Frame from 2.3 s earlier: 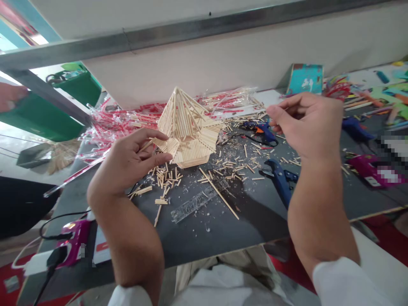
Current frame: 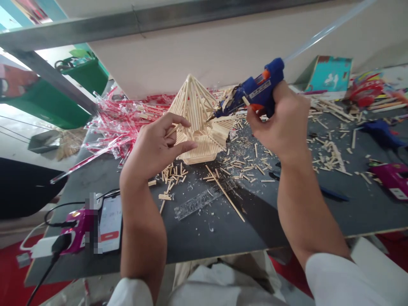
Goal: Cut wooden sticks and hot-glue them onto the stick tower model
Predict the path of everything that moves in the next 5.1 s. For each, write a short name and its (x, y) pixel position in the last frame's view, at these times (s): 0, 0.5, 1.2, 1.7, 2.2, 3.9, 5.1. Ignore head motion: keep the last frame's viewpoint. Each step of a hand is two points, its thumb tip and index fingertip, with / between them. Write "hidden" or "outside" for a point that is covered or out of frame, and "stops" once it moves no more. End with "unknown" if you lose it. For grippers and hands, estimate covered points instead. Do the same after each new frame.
blue hot glue gun with orange trigger: (256, 91) (248, 98) (247, 97) (248, 96) (251, 92) (271, 136) (275, 138)
short wooden stick: (172, 132) (172, 131) (172, 132) (173, 132) (174, 132) (175, 133) (184, 130)
left hand: (194, 145)/(189, 128) (195, 145)/(189, 128) (196, 145)/(190, 129) (195, 145)/(191, 129) (196, 146)/(192, 129) (201, 152)/(195, 132) (205, 134)/(201, 138)
right hand: (252, 107)/(258, 81) (249, 112)/(250, 91) (246, 112)/(248, 93) (244, 111)/(247, 99) (247, 110)/(249, 95) (267, 128)/(279, 130) (202, 148)/(205, 132)

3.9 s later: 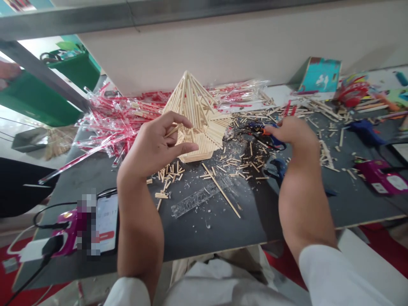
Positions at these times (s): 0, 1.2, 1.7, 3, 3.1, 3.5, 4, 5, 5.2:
short wooden stick: (172, 131) (181, 127) (181, 127) (169, 122) (169, 122) hidden hidden hidden hidden
left hand: (198, 149)/(192, 129) (202, 132)/(198, 135) (201, 132)/(196, 137) (188, 122)/(183, 125) (188, 122)/(183, 124) (188, 119)/(176, 107) stops
right hand: (261, 127)/(273, 128) (199, 145)/(202, 130) (201, 147)/(198, 132) (201, 129)/(200, 113) stops

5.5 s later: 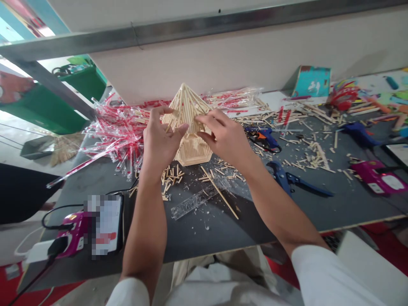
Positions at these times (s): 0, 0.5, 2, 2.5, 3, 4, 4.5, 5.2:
wooden stick tower model: (189, 124) (189, 124) (189, 124) (187, 124) (197, 124) stops
left hand: (188, 128)/(175, 114) (185, 131)/(175, 115) (179, 119)/(168, 117) unknown
right hand: (202, 132)/(196, 120) (203, 137)/(201, 119) (207, 133)/(202, 125) (205, 134)/(197, 121) (212, 135)/(207, 123) (251, 128)/(248, 117) (232, 133)/(227, 127) (226, 135)/(223, 135)

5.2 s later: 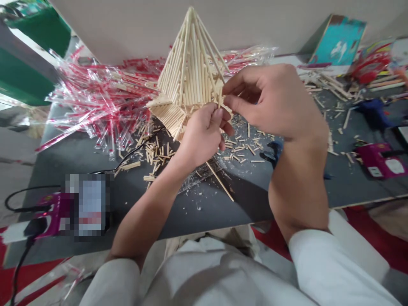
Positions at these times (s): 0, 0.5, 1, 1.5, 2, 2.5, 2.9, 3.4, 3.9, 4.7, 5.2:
short wooden stick: (220, 104) (214, 103) (211, 105) (210, 104) hidden hidden hidden hidden hidden (222, 139) (215, 164)
left hand: (222, 110)/(228, 121) (216, 106)/(222, 118) (215, 107)/(224, 116) (216, 108)/(221, 117) (218, 107)/(221, 116) (218, 110)/(219, 118) (215, 109)/(218, 114) (214, 105)/(219, 112) (214, 107)/(214, 112) (222, 141)/(221, 152) (212, 167)/(210, 172)
right hand: (227, 102)/(223, 101) (221, 102)/(218, 104) (217, 87)/(222, 89) (209, 84)/(212, 91) (207, 80)/(211, 92) (206, 78)/(210, 92) (204, 81)/(209, 91) (205, 82)/(213, 91) (204, 81)/(214, 91) (236, 148)/(233, 137) (216, 166)/(218, 165)

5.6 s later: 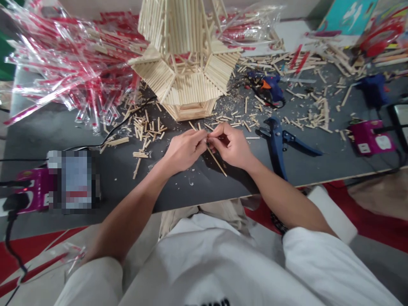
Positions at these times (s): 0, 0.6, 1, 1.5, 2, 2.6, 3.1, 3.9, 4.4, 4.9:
dark blue cutting pliers: (280, 139) (280, 139) (280, 139) (280, 139) (280, 139) (280, 139) (279, 142) (237, 150) (221, 148) (220, 148)
short wooden stick: (208, 138) (207, 137) (207, 138) (208, 137) (207, 134) (212, 131) (213, 134) (216, 132) (213, 135) (212, 135)
left hand: (204, 141)/(201, 148) (204, 139)/(201, 148) (204, 138)/(200, 148) (205, 138)/(202, 148) (203, 132)/(206, 139) (206, 135)/(206, 134) (205, 136)/(211, 134) (205, 137)/(209, 135) (208, 139)/(207, 140) (208, 138)/(205, 141)
right hand: (209, 140)/(211, 140) (210, 139)/(211, 140) (210, 139)/(210, 140) (210, 139)/(211, 139) (211, 134)/(213, 134) (214, 133)/(213, 130) (269, 157)/(295, 134) (245, 158)/(247, 172) (229, 157)/(229, 169) (226, 159)/(225, 168)

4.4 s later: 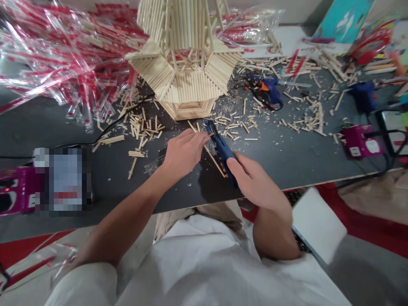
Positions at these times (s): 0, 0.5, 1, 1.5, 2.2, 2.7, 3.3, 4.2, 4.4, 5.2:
dark blue cutting pliers: (221, 148) (219, 148) (219, 147) (219, 146) (218, 147) (218, 148) (218, 145) (246, 141) (241, 151) (242, 156)
short wooden stick: (212, 134) (211, 135) (211, 135) (211, 134) (209, 135) (209, 135) (209, 135) (198, 127) stops
left hand: (207, 138)/(206, 140) (207, 138)/(204, 140) (206, 138)/(203, 141) (205, 138)/(203, 141) (205, 138)/(204, 141) (204, 138)/(203, 140) (204, 138)/(205, 140) (197, 130)/(200, 121) (194, 130)/(197, 124) (199, 134)/(199, 130)
right hand: (229, 157)/(228, 169) (226, 159)/(224, 168) (224, 160)/(222, 167) (225, 161)/(217, 157) (220, 160)/(224, 169) (220, 159)/(224, 168) (220, 159)/(223, 167) (244, 157)/(256, 144) (237, 161)/(255, 144) (253, 108)/(256, 107)

